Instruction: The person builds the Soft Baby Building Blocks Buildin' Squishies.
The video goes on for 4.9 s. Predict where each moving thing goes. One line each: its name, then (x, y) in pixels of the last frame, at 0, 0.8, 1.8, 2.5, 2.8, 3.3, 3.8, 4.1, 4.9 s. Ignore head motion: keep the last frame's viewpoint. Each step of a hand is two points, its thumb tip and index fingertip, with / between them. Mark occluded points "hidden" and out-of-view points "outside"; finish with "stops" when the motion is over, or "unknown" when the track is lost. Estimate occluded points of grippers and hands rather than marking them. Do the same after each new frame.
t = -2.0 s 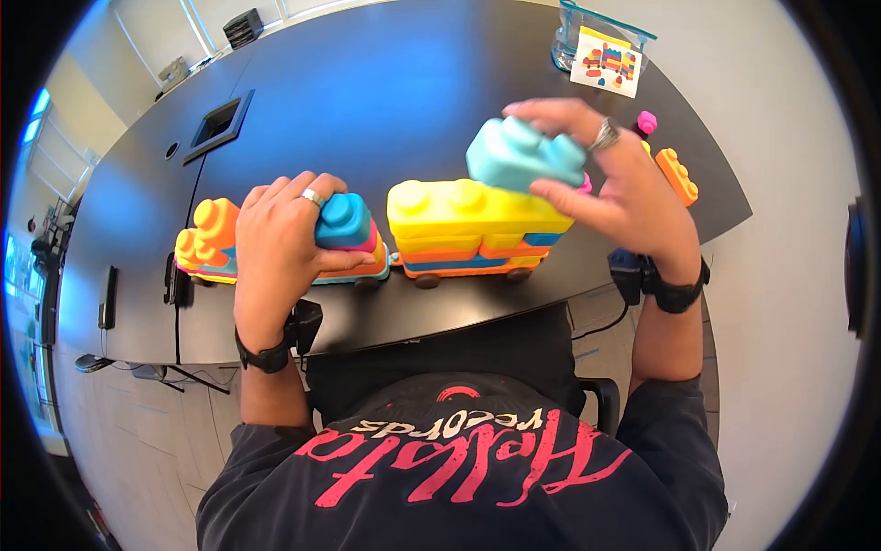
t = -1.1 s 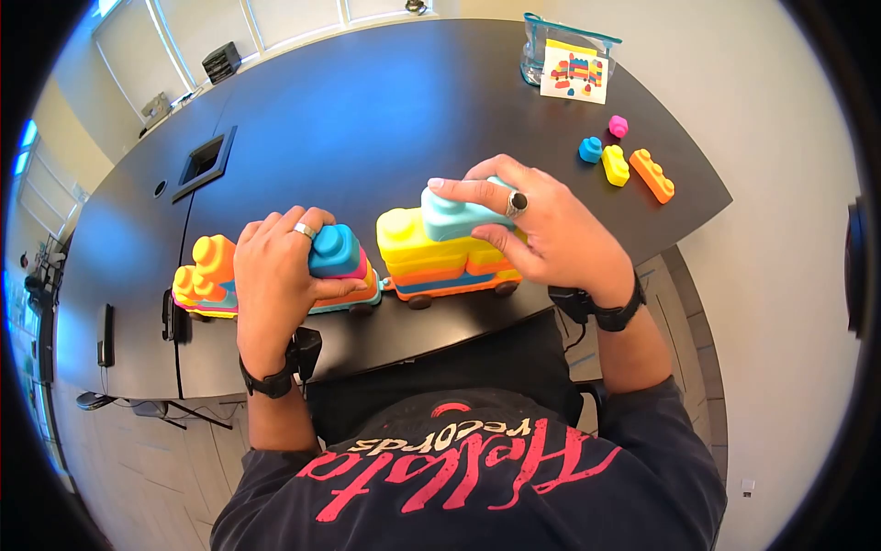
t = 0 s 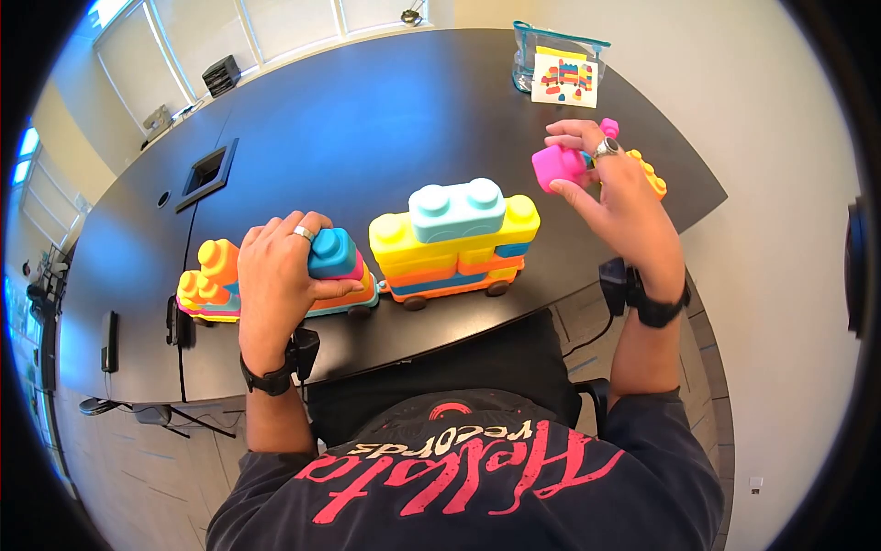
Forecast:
large pink single-stud block: (557, 167) (523, 196) (528, 162) stops
multicolored three-car block train: (361, 269) (361, 269) (351, 264) (363, 239) (373, 226) (375, 209) (359, 209) (339, 210) (339, 223)
left hand: (348, 276)/(322, 231) (350, 278)/(321, 230) (354, 279)/(327, 231) (378, 240)/(338, 192) (390, 221)/(345, 174) (402, 193)/(357, 148) (390, 180)/(345, 123) (397, 279)/(379, 230) (245, 324)/(216, 291)
right hand: (557, 185)/(554, 134) (514, 222)/(524, 139) (496, 200)/(494, 196) (522, 200)/(525, 196) (529, 254)/(536, 234) (518, 263)/(530, 249) (513, 259)/(523, 246) (511, 263)/(523, 248) (521, 253)/(534, 249)

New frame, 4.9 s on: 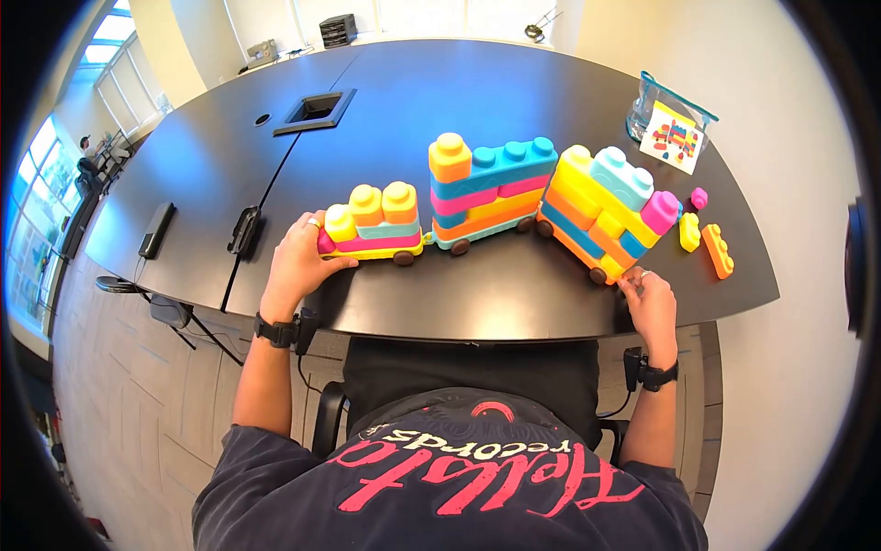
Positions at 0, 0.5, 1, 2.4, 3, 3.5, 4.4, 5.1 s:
multicolored three-car block train: (493, 197) (498, 179) (499, 174) (492, 177) stops
small blue block: (674, 212) (674, 212) (674, 212) (693, 209) (696, 218) stops
small pink block: (698, 198) (698, 198) (698, 198) (698, 198) (698, 198) (697, 194) (666, 209) (666, 209)
left hand: (351, 258)/(332, 215) (358, 250)/(335, 210) (355, 222)/(345, 183) (366, 323)/(354, 254) (364, 326)/(354, 249) (366, 330)/(351, 249) (367, 322)/(351, 252) (377, 300)/(357, 249)
right hand: (621, 279)/(630, 279) (615, 285)/(625, 286) (614, 282)/(625, 282) (696, 216)/(697, 199) (700, 208)/(701, 199) (695, 195)/(699, 184) (665, 233)/(676, 218) (598, 322)/(633, 264)

